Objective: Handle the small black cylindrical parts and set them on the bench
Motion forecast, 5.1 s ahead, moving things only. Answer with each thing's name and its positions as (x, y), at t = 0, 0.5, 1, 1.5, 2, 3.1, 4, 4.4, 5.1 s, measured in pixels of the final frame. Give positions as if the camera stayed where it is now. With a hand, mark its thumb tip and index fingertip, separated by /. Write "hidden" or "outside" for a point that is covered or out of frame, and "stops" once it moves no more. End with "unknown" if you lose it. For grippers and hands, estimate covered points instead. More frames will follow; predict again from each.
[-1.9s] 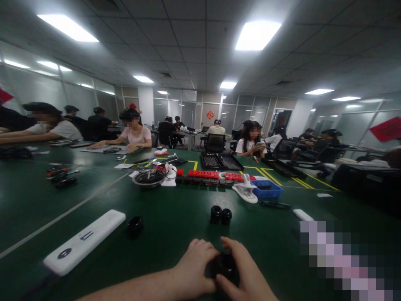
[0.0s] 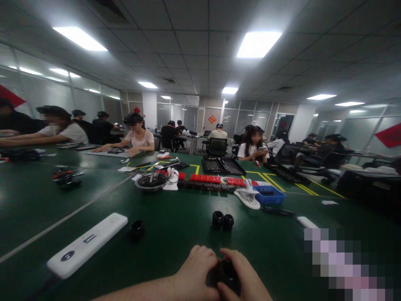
right hand: (227, 287)/(219, 252) (228, 285)/(222, 245) (230, 287)/(223, 246) (231, 287)/(221, 247) (232, 281)/(222, 248) (229, 283)/(224, 244) stops

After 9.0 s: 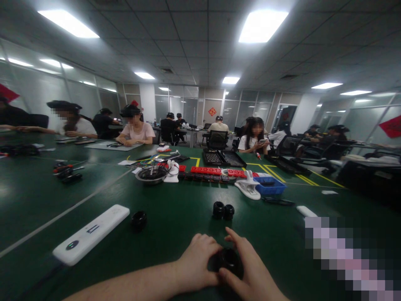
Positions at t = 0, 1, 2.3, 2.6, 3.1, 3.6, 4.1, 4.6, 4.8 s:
right hand: (229, 270)/(225, 231) (232, 270)/(222, 237) (232, 268)/(224, 234) (231, 269)/(225, 233) (232, 267)/(224, 234) (231, 264)/(225, 233) (228, 263)/(222, 247) (229, 264)/(229, 228) (232, 267)/(226, 230)

